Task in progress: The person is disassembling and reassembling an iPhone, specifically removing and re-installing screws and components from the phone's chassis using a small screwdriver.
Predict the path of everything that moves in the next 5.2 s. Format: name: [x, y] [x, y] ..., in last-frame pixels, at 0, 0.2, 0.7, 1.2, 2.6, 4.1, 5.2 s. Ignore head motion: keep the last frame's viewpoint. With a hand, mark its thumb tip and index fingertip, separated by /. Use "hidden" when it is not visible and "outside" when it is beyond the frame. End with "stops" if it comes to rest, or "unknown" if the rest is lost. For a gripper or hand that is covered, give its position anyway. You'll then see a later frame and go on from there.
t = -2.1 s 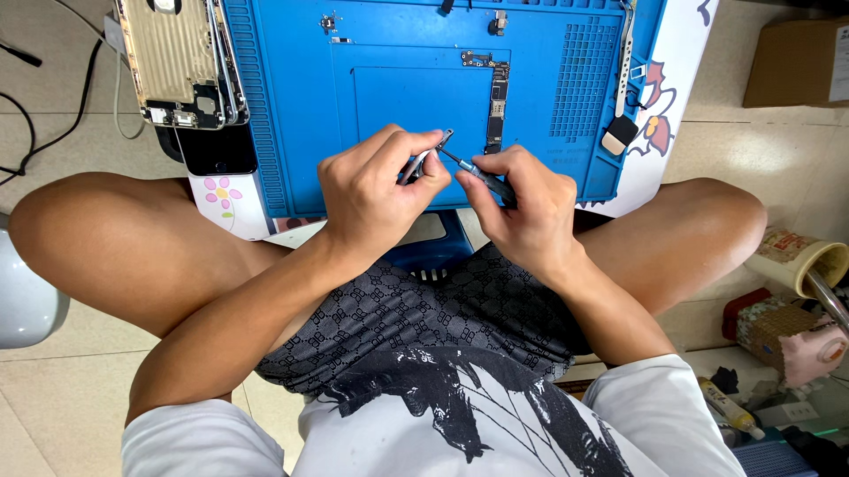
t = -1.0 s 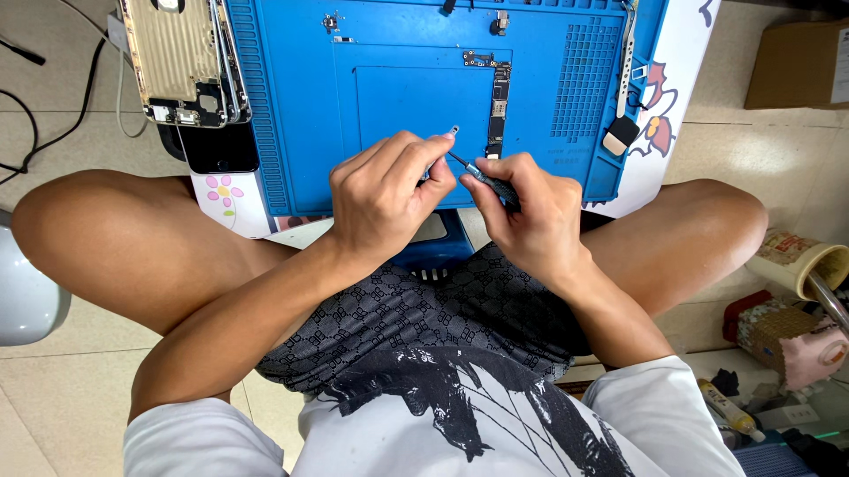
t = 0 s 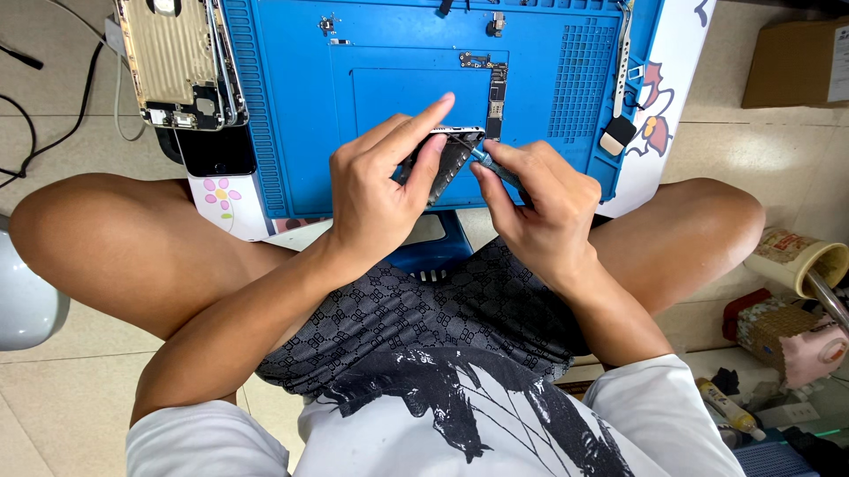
silver iPhone chassis: [440, 164] [444, 170] [432, 156] [427, 164] hidden [419, 183] [420, 185]
left hand: [433, 137]/[450, 98] [445, 143]/[437, 90] [442, 144]/[456, 121] [436, 148]/[449, 115] [438, 149]/[462, 127] stops
right hand: [487, 159]/[484, 147] [479, 164]/[486, 144] [494, 165]/[489, 146] [480, 170]/[482, 162] [478, 171]/[493, 169] [484, 166]/[483, 160] [496, 151]/[489, 167]

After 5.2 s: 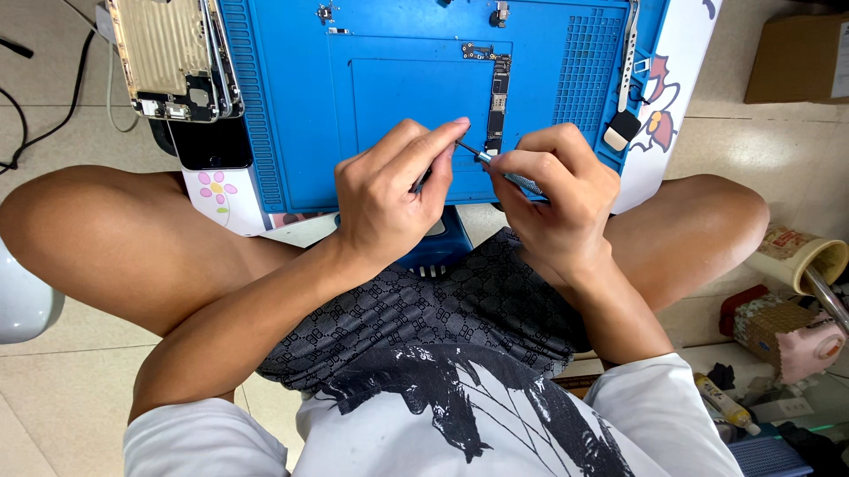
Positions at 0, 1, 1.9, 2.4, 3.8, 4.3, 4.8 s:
silver iPhone chassis: [422, 180] [421, 181] hidden hidden [423, 179] [427, 195] [429, 213]
small blue-and-black screwdriver: [501, 170] [504, 168] [499, 168] [500, 166] [500, 166] [532, 149] [524, 158]
left hand: [443, 139]/[467, 120] [442, 138]/[465, 122] [443, 145]/[468, 123] [446, 144]/[472, 120] [444, 137]/[468, 116] [446, 131]/[446, 80] [451, 153]/[463, 129]
right hand: [500, 146]/[493, 163] [491, 164]/[487, 156] [489, 162]/[490, 156] [488, 160]/[490, 156] [482, 159]/[488, 149] [505, 148]/[514, 136] [496, 156]/[504, 184]

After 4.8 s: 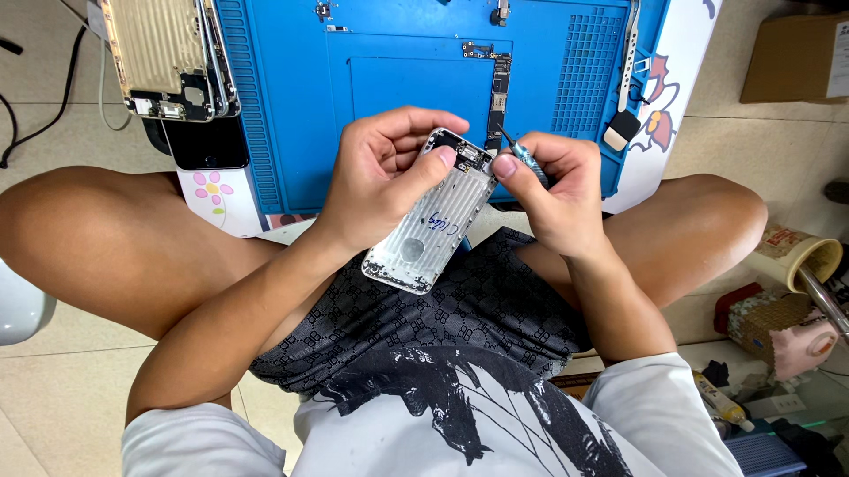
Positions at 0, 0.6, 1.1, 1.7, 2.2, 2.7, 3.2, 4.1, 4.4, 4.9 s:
silver iPhone chassis: [431, 215] [443, 184] [437, 182] [434, 180] [295, 102] [387, 92] [396, 99] stops
small blue-and-black screwdriver: [527, 159] [526, 142] [505, 175] [506, 171] [554, 121] [560, 96] [557, 92] [570, 83] [548, 89] [507, 92]
left hand: [454, 154]/[466, 129] [449, 138]/[474, 127] [440, 142]/[461, 125] [438, 139]/[457, 123] [290, 29]/outside [443, 86]/[438, 57] [461, 102]/[461, 68] [457, 101]/[447, 87] [461, 109]/[450, 95] [457, 105]/[445, 97]
right hand: [498, 156]/[506, 185] [544, 145]/[527, 140] [482, 169]/[491, 157] [484, 163]/[491, 154] [551, 121]/[554, 105] [555, 93]/[555, 78] [546, 87]/[545, 69] [552, 81]/[559, 71] [562, 80]/[533, 80] [507, 83]/[496, 86]

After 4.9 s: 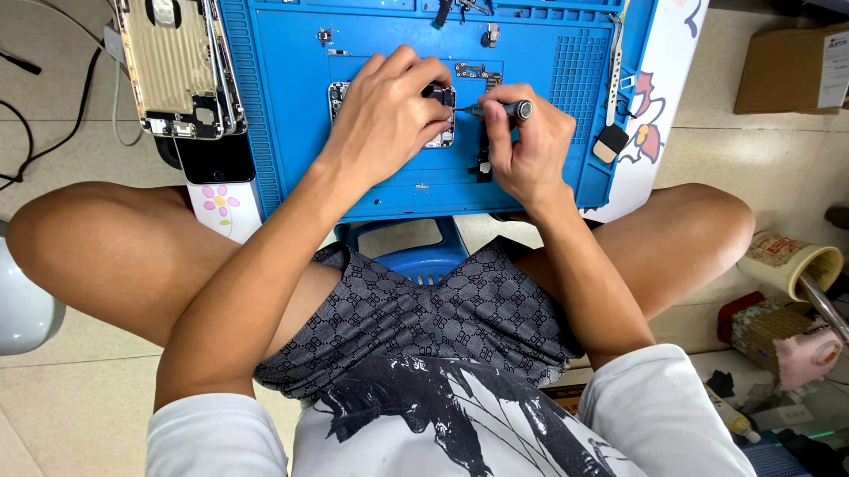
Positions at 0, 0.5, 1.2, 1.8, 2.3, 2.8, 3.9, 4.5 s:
small blue-and-black screwdriver: [496, 110] [497, 109] [491, 120] [485, 129] [486, 131] [482, 131] [473, 121] [486, 115]
left hand: [451, 121]/[439, 113] [451, 118]/[441, 111] [449, 123]/[451, 104] [449, 124]/[455, 106] [447, 129]/[446, 111] stops
right hand: [495, 102]/[486, 104] [494, 102]/[486, 104] [482, 111]/[476, 113] [468, 119]/[488, 111] [467, 125]/[510, 151] [459, 129]/[498, 120] [474, 118]/[515, 144] [468, 117]/[485, 106]

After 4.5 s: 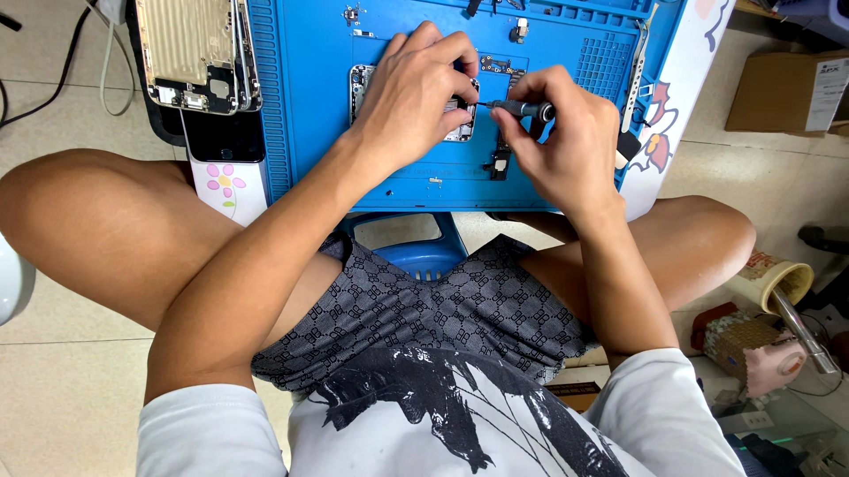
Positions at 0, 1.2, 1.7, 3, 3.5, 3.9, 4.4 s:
right hand: [499, 110]/[521, 99] [489, 98]/[517, 94] [492, 98]/[526, 98] [474, 98]/[530, 102] [492, 105]/[507, 68] [484, 102]/[503, 66] [493, 97]/[514, 51]

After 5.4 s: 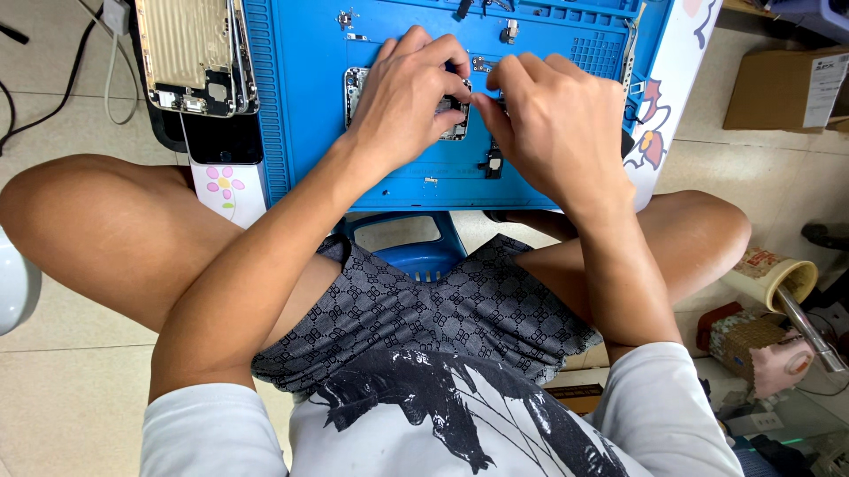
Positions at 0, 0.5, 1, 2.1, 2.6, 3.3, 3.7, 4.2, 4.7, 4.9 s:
small blue-and-black screwdriver: [501, 103] [503, 105] [505, 100] [504, 98] [486, 94] [501, 97] [501, 95] [506, 98] [516, 89] [506, 97]
left hand: [464, 114]/[470, 101] [462, 112]/[469, 104] [465, 111]/[464, 101] [466, 112]/[464, 100] [509, 90]/[478, 92] [502, 99]/[480, 108] [510, 104]/[491, 101] [512, 111]/[511, 94] [499, 101]/[503, 89] [503, 112]/[510, 82]
right hand: [470, 89]/[509, 94] [474, 90]/[524, 115] [475, 88]/[516, 100] [472, 83]/[518, 97] [492, 79]/[511, 75] [487, 83]/[503, 81] [488, 89]/[508, 93] [495, 82]/[514, 87] [501, 73]/[522, 80] [494, 82]/[516, 87]

